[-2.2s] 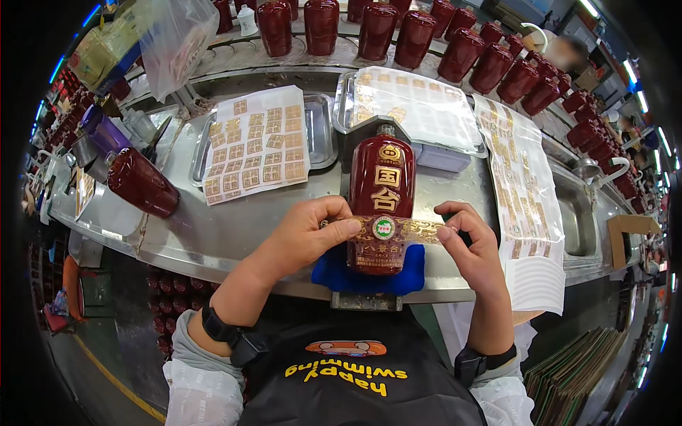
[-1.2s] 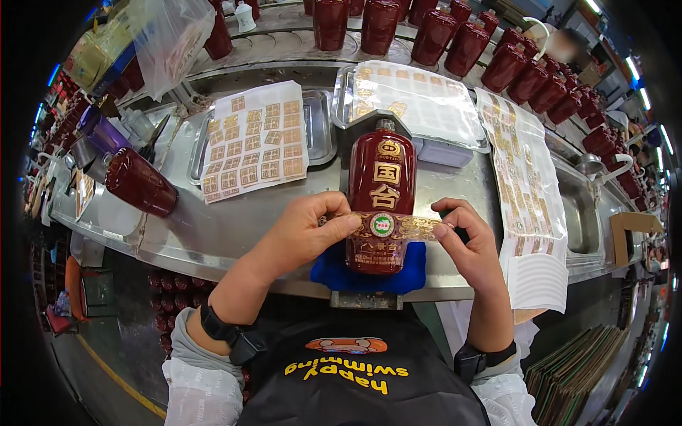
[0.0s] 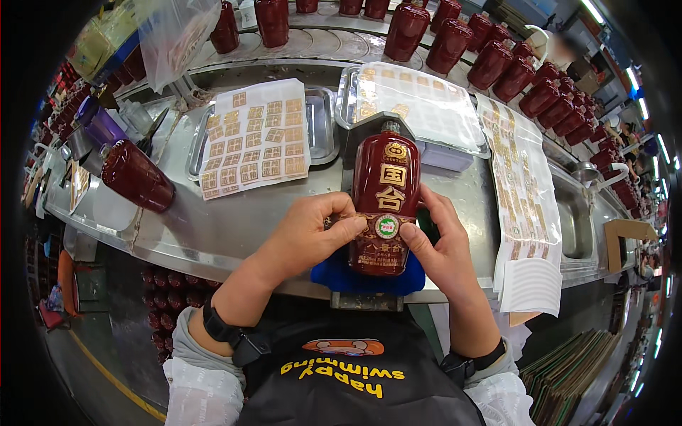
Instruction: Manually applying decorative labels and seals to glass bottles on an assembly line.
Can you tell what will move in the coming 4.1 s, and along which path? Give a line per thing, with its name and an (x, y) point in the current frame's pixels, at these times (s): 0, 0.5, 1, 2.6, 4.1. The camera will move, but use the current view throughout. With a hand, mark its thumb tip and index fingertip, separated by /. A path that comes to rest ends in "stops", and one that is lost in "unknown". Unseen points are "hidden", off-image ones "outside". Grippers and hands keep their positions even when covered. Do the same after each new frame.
dark green scraper: (425, 223) (425, 223) (425, 223) (392, 301) hidden
left hand: (361, 225)/(348, 231) (368, 230)/(348, 189) (368, 228)/(349, 185) (364, 283)/(341, 202) (370, 269)/(346, 206)
right hand: (402, 226)/(419, 185) (403, 223)/(418, 185) (405, 223)/(417, 187) (409, 305)/(398, 288) (419, 260)/(418, 225)

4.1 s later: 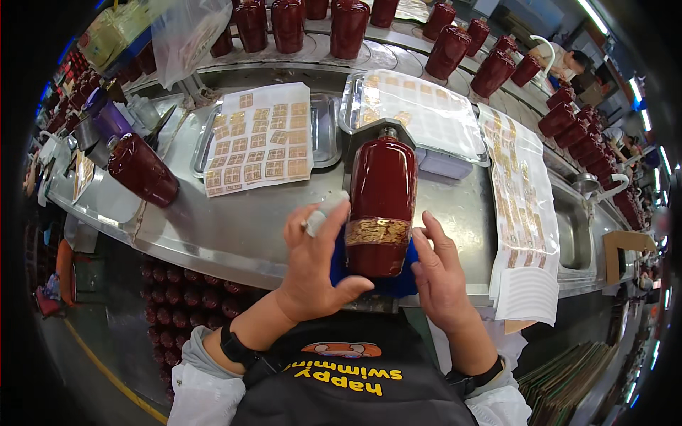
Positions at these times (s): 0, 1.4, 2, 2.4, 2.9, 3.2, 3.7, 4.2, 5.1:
left hand: (368, 270)/(347, 207) (344, 233)/(348, 211) (349, 234)/(350, 210) (350, 229)/(351, 209) (353, 222)/(353, 209) (355, 221)/(353, 210) (358, 232)/(350, 231) (349, 224)/(342, 223) (374, 277)/(360, 214)
right hand: (416, 264)/(416, 229) (397, 274)/(409, 231) (398, 272)/(412, 229) unknown

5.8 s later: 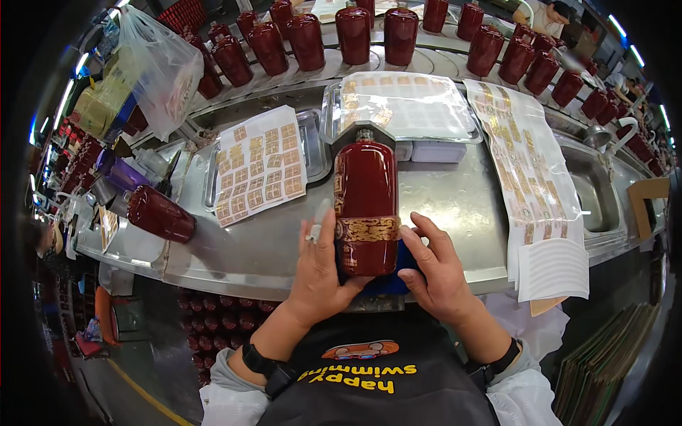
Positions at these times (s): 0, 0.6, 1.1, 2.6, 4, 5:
dark green scraper: hidden hidden (393, 234) (398, 287) hidden (385, 287)
left hand: (374, 273)/(331, 208) (371, 276)/(356, 219) (369, 274)/(353, 218) (372, 272)/(344, 212) (367, 268)/(341, 214) (368, 271)/(334, 209)
right hand: (396, 274)/(400, 228) (387, 276)/(390, 227) (398, 222)/(401, 209) (400, 268)/(398, 246) (398, 286)/(386, 267) (400, 282)/(384, 261)

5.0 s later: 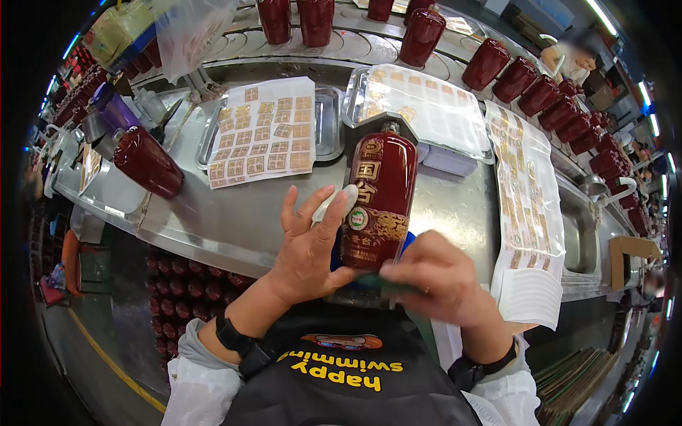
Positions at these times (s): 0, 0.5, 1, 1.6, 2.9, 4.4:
dark green scraper: (386, 284) (414, 240) (412, 242) (416, 243) (400, 256) (382, 261)
left hand: (366, 265)/(351, 196) (354, 262)/(381, 255) (367, 268)/(390, 264) (372, 267)/(400, 263) (359, 266)/(341, 210) (366, 266)/(343, 195)
right hand: (399, 282)/(392, 259) (417, 226)/(414, 226) (416, 228)/(412, 228) (419, 228)/(417, 227) (397, 276)/(404, 257) (394, 282)/(391, 264)

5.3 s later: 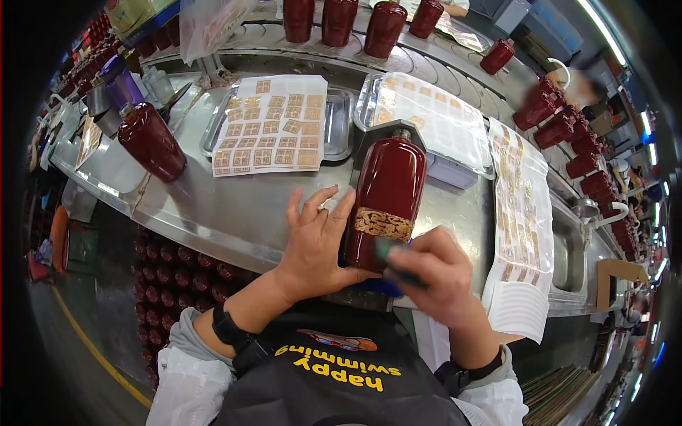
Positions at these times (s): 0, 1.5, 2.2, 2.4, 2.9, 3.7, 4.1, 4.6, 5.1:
dark green scraper: (394, 261) (430, 243) (422, 247) (414, 251) (391, 273) (416, 271) stops
left hand: (375, 272)/(349, 191) (398, 285)/(407, 237) (371, 271)/(349, 198) (375, 268)/(359, 196) (366, 270)/(348, 197) (329, 227)/(332, 185) (331, 221)/(342, 184) (352, 244)/(342, 193) (365, 241)/(351, 196)
right hand: (394, 285)/(396, 262) (435, 230)/(436, 228) (427, 230)/(425, 229) (421, 235)/(417, 234) (400, 289)/(404, 273) (416, 267)/(418, 259) stops

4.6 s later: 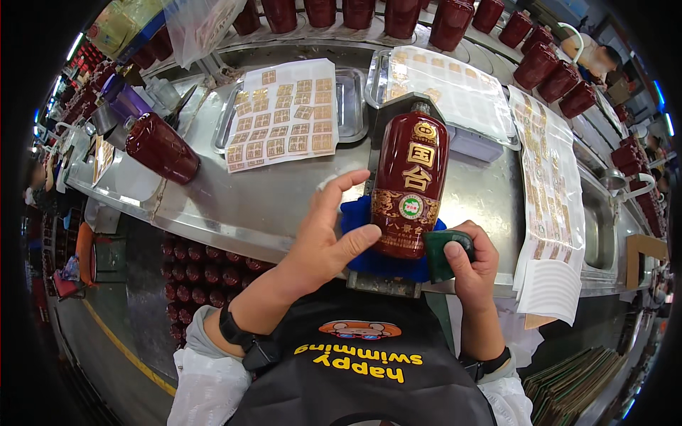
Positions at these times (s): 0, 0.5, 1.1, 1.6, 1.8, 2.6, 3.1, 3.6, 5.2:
dark green scraper: (445, 252) (444, 252) (444, 253) (445, 254) (447, 256) (435, 252) (415, 273) (443, 249) (429, 242)
left hand: (374, 228)/(360, 176) (387, 224)/(370, 177) (395, 228)/(371, 175) (389, 227)/(372, 177) (382, 224)/(372, 177) (378, 273)/(377, 234) (367, 259)/(360, 220) (378, 276)/(375, 234) (363, 255)/(362, 221)
right hand: (445, 244)/(446, 238) (445, 243)/(446, 239) (445, 244)/(445, 240) (445, 244)/(446, 239) (449, 246)/(449, 240) (436, 240)/(439, 238) (423, 288)/(424, 269) (437, 253)/(446, 241) (429, 260)/(437, 239)

